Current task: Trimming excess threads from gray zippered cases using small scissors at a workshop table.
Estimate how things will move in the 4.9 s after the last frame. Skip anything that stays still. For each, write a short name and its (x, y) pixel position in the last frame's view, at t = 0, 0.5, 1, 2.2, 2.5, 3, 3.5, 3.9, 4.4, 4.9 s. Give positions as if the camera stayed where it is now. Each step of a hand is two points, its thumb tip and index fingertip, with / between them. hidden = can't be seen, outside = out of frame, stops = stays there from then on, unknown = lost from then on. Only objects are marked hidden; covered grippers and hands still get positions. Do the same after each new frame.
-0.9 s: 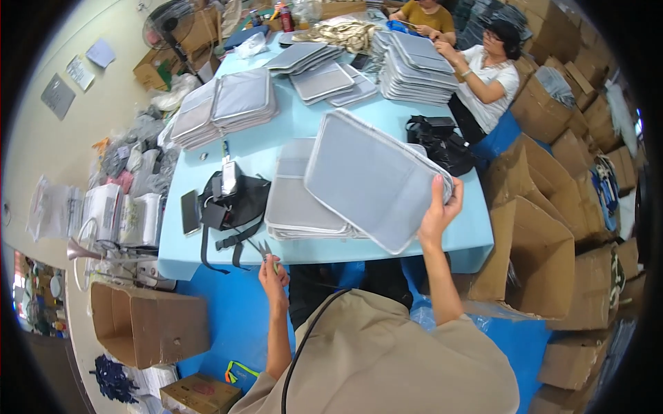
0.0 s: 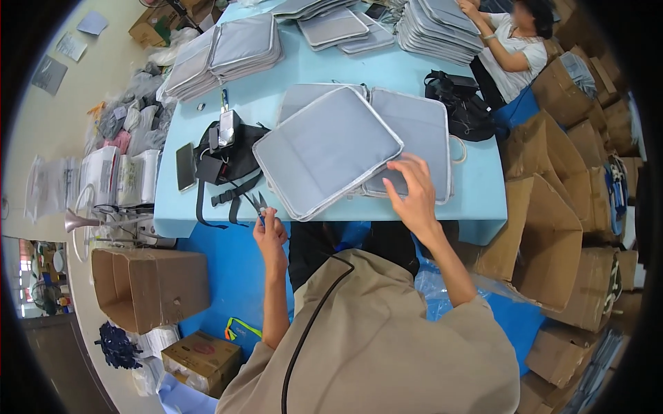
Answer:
small scissors: (260, 208) (252, 181) (244, 203) (263, 181) (244, 171) (288, 161) (340, 150) (305, 165) (346, 187) (323, 200)
gray zippered case: (326, 151) (341, 142) (328, 134) (331, 132) (334, 139) (348, 135) (352, 133) (356, 140) (358, 132) (351, 123)
left hand: (269, 208)/(274, 214) (266, 176)/(271, 178) (257, 196)/(264, 194) (277, 176)/(274, 175) (259, 161)/(259, 166) (314, 155)/(312, 152) (364, 140)/(362, 146) (339, 164)/(331, 161) (377, 193)/(365, 178) (346, 186)/(334, 182)
right hand: (391, 179)/(393, 166) (381, 169)/(381, 165) (373, 156)/(374, 153) (385, 175)/(392, 170) (384, 179)/(391, 160) (395, 141)/(413, 127) (390, 157)/(410, 142) (418, 162)/(428, 140) (396, 169)/(390, 168) (354, 185)/(362, 188)

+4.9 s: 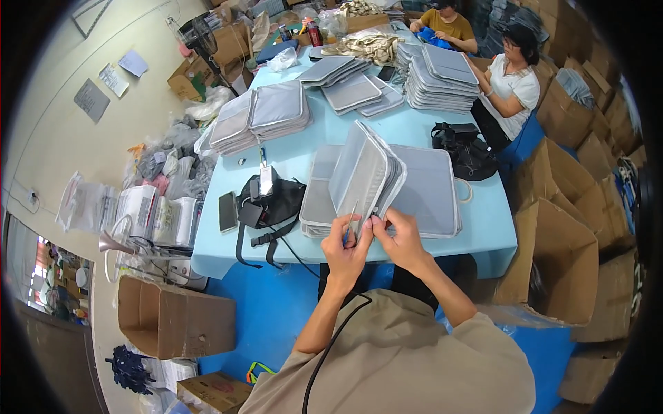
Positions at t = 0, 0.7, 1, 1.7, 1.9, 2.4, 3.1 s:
small scissors: (348, 234) (271, 221) (313, 217) (324, 242) (297, 248) stops
gray zippered case: (368, 174) (356, 175) (383, 181) (383, 192) stops
gray zippered case: (351, 92) (351, 92) (351, 92) (351, 92) (351, 92) (351, 92) (339, 84)
left hand: (366, 223)/(357, 219) (271, 210)/(270, 203) (312, 212)/(316, 204) (337, 235)/(330, 234) (311, 235)/(310, 245) (295, 241)/(304, 248) (297, 243)/(307, 248)
right hand: (372, 221)/(379, 223) (435, 210)/(438, 213) (454, 217)/(456, 213) (382, 185)/(387, 171) (382, 165)/(389, 161) (366, 123)/(365, 118) (368, 88)/(359, 82)

